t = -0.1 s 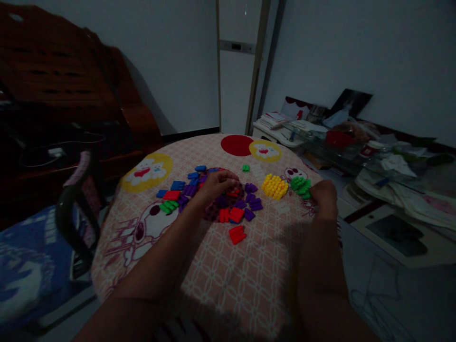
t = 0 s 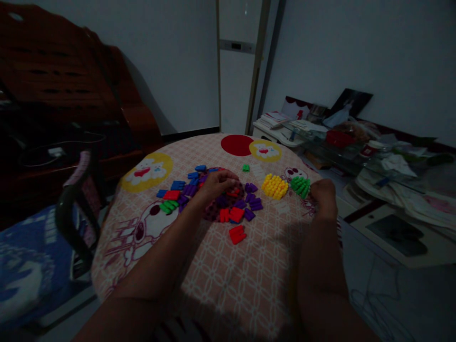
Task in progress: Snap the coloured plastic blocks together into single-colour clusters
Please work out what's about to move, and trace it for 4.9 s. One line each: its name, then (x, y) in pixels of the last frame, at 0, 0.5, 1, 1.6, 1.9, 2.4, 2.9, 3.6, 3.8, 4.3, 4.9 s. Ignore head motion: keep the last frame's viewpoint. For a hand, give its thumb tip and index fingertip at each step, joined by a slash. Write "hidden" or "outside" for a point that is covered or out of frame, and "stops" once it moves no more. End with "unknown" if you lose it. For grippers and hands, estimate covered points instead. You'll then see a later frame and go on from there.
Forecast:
green plastic block: (224, 189) (224, 189) (224, 189) (235, 179) (247, 170) (310, 185) hidden hidden hidden hidden hidden
small green plastic block: (247, 168) (247, 168) (247, 168) (247, 168) (247, 168) (247, 168) (247, 168) (247, 175) (247, 176) (247, 181) (309, 188)
left hand: (238, 182)/(237, 181) (234, 180)/(234, 179) (216, 176)/(218, 174) (232, 178)/(231, 174) (239, 179)/(235, 175) (234, 176)/(232, 174) (229, 175)/(227, 173) (251, 175)/(254, 169) (246, 173)/(248, 171) (249, 182)/(244, 179) (168, 197)/(153, 201)

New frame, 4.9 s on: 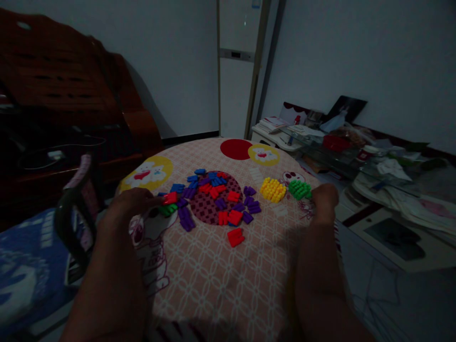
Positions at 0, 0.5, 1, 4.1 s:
green plastic block: (165, 211) (165, 212) (171, 196) hidden
left hand: (168, 200)/(153, 204) (166, 210)/(159, 211) (177, 202)/(172, 198) (219, 189)/(218, 188)
right hand: (320, 192)/(320, 191) (317, 186)/(317, 187) (297, 171)/(295, 173) (313, 182)/(310, 181)

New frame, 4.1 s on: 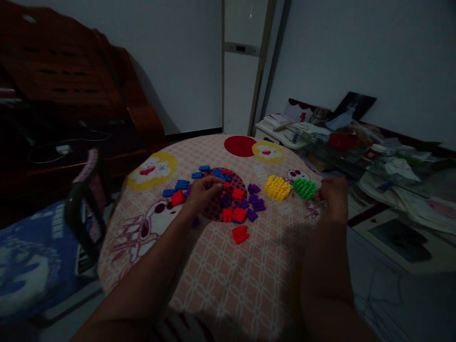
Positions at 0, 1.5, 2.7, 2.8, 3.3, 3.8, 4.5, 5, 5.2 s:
blue plastic block: (168, 193) hidden (157, 191) (164, 190) (281, 213) (281, 210) (271, 215) stops
purple plastic block: (259, 205) (257, 200) (320, 210) (318, 211) (322, 216) stops
left hand: (224, 185)/(223, 185) (181, 184)/(183, 179) (166, 190)/(161, 183) (176, 187)/(173, 179) (279, 210)/(283, 202) (280, 215)/(285, 203) (239, 199)/(241, 194) (247, 202)/(247, 198) (247, 198)/(247, 188)
right hand: (319, 181)/(315, 179) (260, 203)/(253, 196) (324, 218)/(328, 208) (326, 219)/(330, 210) (292, 215)/(288, 208) (283, 217)/(279, 211) (298, 217)/(293, 209) stops

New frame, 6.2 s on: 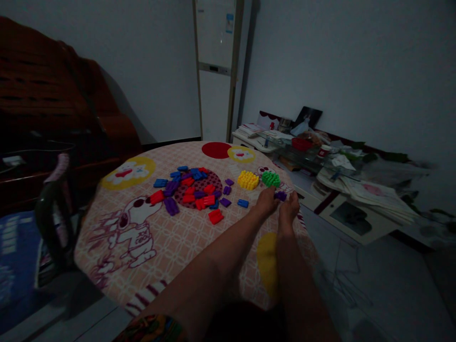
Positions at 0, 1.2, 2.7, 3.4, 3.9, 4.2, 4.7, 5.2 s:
purple plastic block: (216, 201) (216, 201) (216, 201) (216, 201) (216, 197) (229, 193) (250, 193) (279, 197)
right hand: (287, 201)/(291, 189) (285, 199)/(285, 193) (288, 200)/(285, 197) (289, 203)/(291, 194) (273, 198)/(269, 192) (259, 197)/(258, 192) (258, 196)/(256, 195) (286, 201)/(283, 200)

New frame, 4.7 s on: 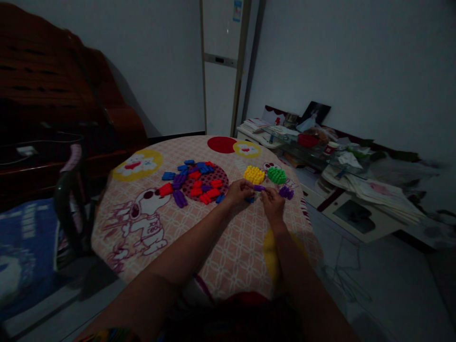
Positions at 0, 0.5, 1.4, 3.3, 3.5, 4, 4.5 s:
purple plastic block: (258, 188) (286, 192) (290, 194) hidden hidden hidden hidden
left hand: (254, 192)/(251, 188) (244, 192)/(245, 190) (240, 193)/(245, 190) (276, 194)/(277, 192) (275, 198)/(274, 191) (279, 195)/(281, 192) (271, 194)/(274, 188)
right hand: (264, 191)/(262, 190) (291, 197)/(288, 196) (294, 198)/(295, 197) (299, 203)/(298, 197) stops

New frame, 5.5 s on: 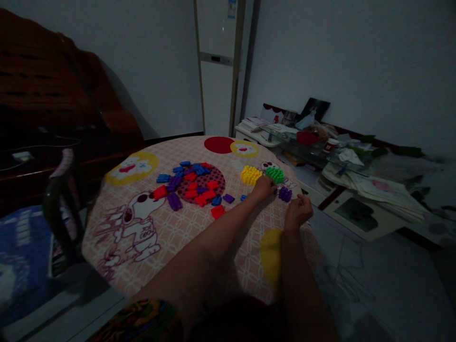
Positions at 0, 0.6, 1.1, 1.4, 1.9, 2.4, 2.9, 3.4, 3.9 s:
purple plastic block: (229, 199) (229, 199) (229, 199) (232, 196) (278, 192) (281, 194) hidden hidden hidden
purple plastic block: hidden hidden hidden hidden hidden hidden (173, 185) (218, 190) (267, 196)
left hand: (273, 187)/(274, 187) (275, 188)/(278, 189) (231, 193)/(235, 190) (232, 197)/(234, 195) (272, 195)/(278, 195) (276, 199)/(280, 188) (261, 196)/(265, 187) (204, 190)/(205, 188) (265, 193)/(267, 192)

